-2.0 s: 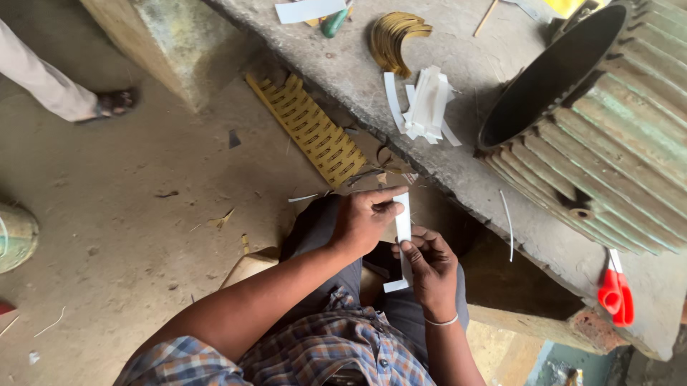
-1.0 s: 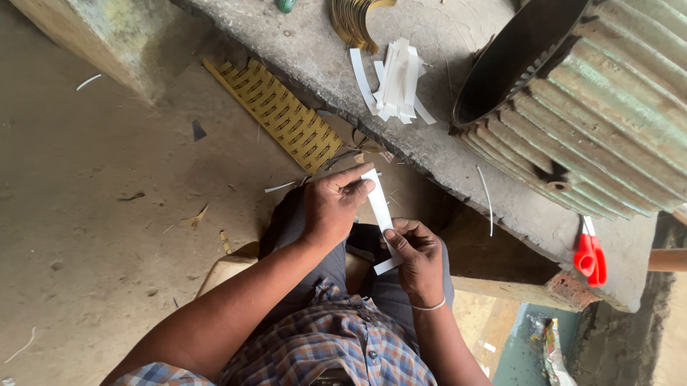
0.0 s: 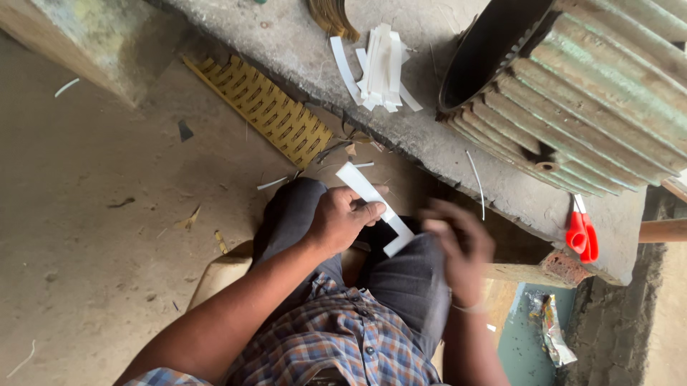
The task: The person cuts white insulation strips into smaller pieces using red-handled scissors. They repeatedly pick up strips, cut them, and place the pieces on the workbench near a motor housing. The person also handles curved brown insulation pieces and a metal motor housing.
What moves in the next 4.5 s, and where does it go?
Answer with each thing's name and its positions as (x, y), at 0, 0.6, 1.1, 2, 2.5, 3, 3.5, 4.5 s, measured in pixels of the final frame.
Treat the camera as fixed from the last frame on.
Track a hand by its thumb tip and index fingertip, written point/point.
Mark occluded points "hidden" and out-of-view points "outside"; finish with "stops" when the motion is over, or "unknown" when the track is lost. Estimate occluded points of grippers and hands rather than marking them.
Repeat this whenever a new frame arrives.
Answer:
red-handled scissors: (581, 229) (581, 229) (560, 285) (416, 257) (416, 246) (413, 250) (489, 261) (458, 249)
white insulation strip: (371, 197) (383, 183) (381, 174) (394, 188) (396, 193) (382, 193) (379, 192) (411, 228)
white insulation template strip: (362, 187) (364, 178) (362, 174) (377, 188) (381, 193) (374, 194) (374, 193) hidden
left hand: (383, 207)/(386, 193) (397, 187)/(398, 178) (399, 175)/(399, 164) (410, 187)/(410, 178) (412, 193)/(413, 183) (402, 193)/(403, 185) (402, 194)/(403, 186) (408, 210)/(407, 213)
right hand: (435, 229)/(440, 211) (571, 248)/(590, 237) (566, 298)/(563, 296) (412, 287)/(397, 273) (411, 272)/(397, 260) (404, 274)/(395, 265) (503, 282)/(460, 263) (422, 261)/(430, 254)

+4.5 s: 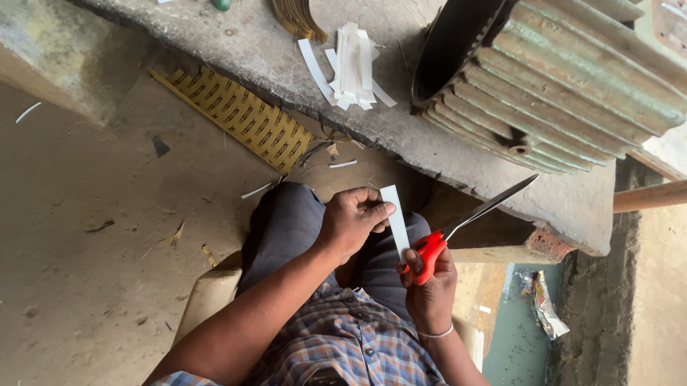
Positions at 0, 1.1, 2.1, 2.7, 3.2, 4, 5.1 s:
red-handled scissors: (443, 238) (461, 248) (459, 239) (408, 259) (398, 263) (399, 256) (406, 260)
white insulation strip: (396, 222) (425, 239) (418, 221) (396, 156) (393, 152) (397, 161) (406, 193)
left hand: (392, 205)/(391, 208) (358, 56)/(349, 28) (390, 158)/(398, 168) (389, 187)/(397, 152) (391, 186)/(394, 136) (396, 189)/(400, 144) (402, 212)/(409, 173)
right hand: (410, 254)/(418, 246) (429, 256)/(436, 252) (426, 248)/(437, 245) (405, 287)/(397, 269) (392, 295)/(388, 279) (392, 285)/(390, 279) (399, 287)/(392, 277)

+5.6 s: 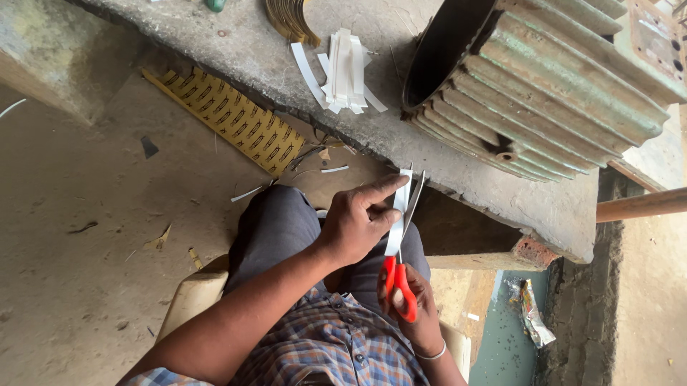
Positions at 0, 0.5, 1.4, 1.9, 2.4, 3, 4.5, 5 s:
red-handled scissors: (398, 264) (401, 264) (398, 258) (420, 274) (561, 245) (536, 224) stops
white insulation strip: (398, 212) (401, 224) (397, 232) (361, 210) (328, 79) hidden hidden hidden
left hand: (398, 210)/(405, 176) (400, 221)/(408, 186) (397, 232)/(404, 197) (361, 209)/(358, 167) (329, 76)/(323, 34) (352, 28)/outside (320, 188)/(317, 188) (316, 193)/(312, 189)
right hand: (394, 292)/(383, 280) (398, 291)/(384, 281) (395, 284)/(383, 277) (413, 305)/(411, 278) (553, 253)/(564, 252) (554, 219)/(565, 213) (330, 53)/(338, 38) (268, 105)/(254, 66)

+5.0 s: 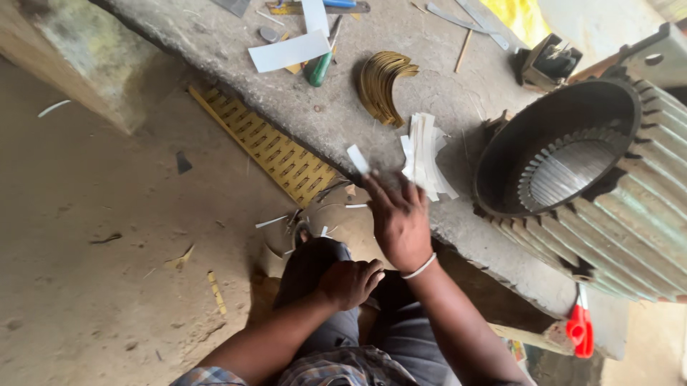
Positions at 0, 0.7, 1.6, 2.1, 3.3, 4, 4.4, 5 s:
stack of white insulation strips: (424, 155) (423, 150) (438, 142) (436, 139) (426, 194) (393, 267) (383, 273) (382, 266)
left hand: (384, 275)/(378, 268) (385, 275)/(380, 269) (384, 276)/(377, 268) (383, 274)/(376, 270) (386, 258)/(380, 256) (390, 270)/(394, 261) (390, 268)/(399, 274) (386, 256)/(396, 262)
right hand: (372, 206)/(370, 173) (405, 166)/(449, 135) (442, 154)/(440, 129) (440, 142)/(435, 127) (422, 207)/(435, 182) (404, 293)/(412, 276) (407, 312)/(405, 284) (408, 334)/(404, 296)

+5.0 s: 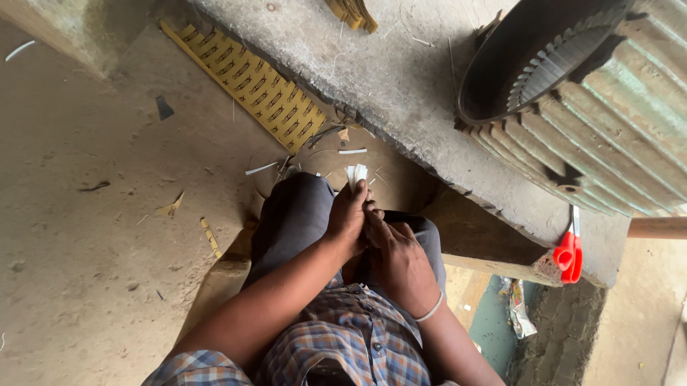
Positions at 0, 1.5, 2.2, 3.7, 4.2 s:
stack of white insulation strips: (359, 193) (378, 278) (379, 287) (349, 62) (373, 175)
left hand: (356, 177)/(369, 184) (401, 254)/(398, 264) (402, 273)/(404, 270) (338, 64)/(342, 53) (356, 162)/(366, 149)
right hand: (371, 248)/(366, 209) (420, 266)/(416, 206) (405, 275)/(398, 239) (347, 98)/(374, 41) (372, 193)/(359, 178)

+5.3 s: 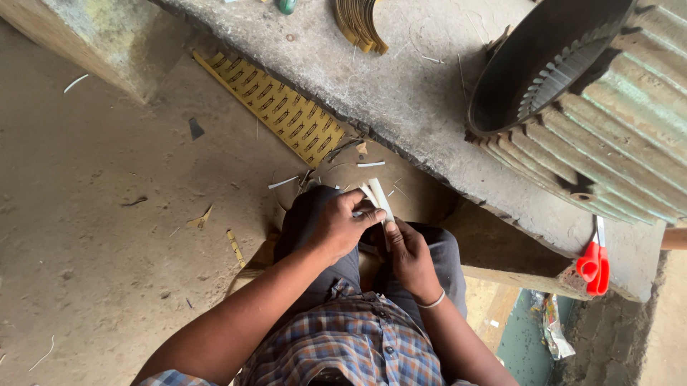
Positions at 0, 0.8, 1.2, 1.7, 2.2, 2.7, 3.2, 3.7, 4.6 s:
stack of white insulation strips: (380, 208) (374, 212) (377, 216) (375, 213) (381, 219) (391, 231) (396, 220) (390, 219) (392, 230)
left hand: (383, 213)/(381, 205) (376, 211)/(382, 201) (378, 211)/(381, 212) (384, 216)/(381, 212) (383, 217)/(378, 202) (394, 224)/(390, 205) (402, 222)/(404, 191) (400, 219)/(395, 208) (390, 218)/(390, 207)
right hand: (391, 223)/(374, 233) (400, 220)/(384, 224) (403, 221)/(390, 217) (375, 236)/(376, 217) (395, 234)/(387, 246) (405, 239)/(387, 247) (400, 237)/(383, 239) (405, 234)/(393, 247) (391, 227)/(390, 217)

